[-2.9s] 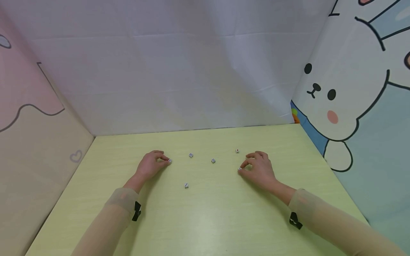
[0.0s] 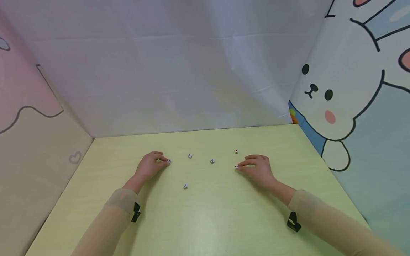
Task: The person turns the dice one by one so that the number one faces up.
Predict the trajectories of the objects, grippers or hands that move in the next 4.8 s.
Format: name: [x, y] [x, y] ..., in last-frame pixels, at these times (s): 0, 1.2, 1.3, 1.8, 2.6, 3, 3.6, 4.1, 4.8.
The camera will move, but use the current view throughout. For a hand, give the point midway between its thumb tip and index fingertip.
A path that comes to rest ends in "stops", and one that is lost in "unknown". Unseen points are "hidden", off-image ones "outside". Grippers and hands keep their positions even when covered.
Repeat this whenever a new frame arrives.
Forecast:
small white die: [236, 167] [238, 170] [238, 170] [238, 170] [237, 169] [237, 170] [245, 152] [245, 146] [242, 151]
right hand: [238, 168] [239, 171] [240, 171] [238, 170] [237, 170] [237, 171] [246, 153] [246, 147] [242, 150]

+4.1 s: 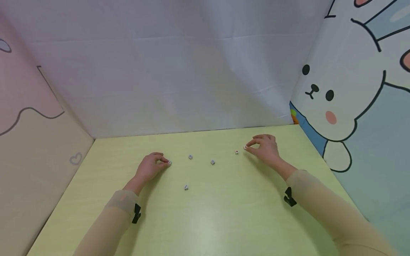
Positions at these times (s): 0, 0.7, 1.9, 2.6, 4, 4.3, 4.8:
right hand: [246, 148] [242, 151] [243, 150] [246, 141] [215, 164] stops

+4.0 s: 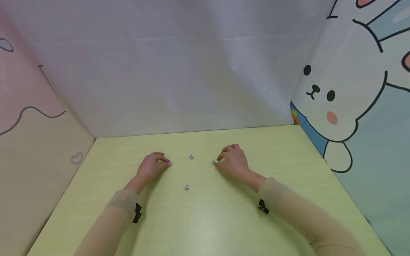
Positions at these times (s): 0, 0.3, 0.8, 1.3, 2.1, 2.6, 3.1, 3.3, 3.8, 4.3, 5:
small white die: [213, 162] [214, 163] [214, 162] [216, 157] [239, 155] [242, 171] [241, 174] stops
right hand: [216, 163] [214, 163] [214, 163] [216, 158] [239, 158] [243, 173] [242, 175] stops

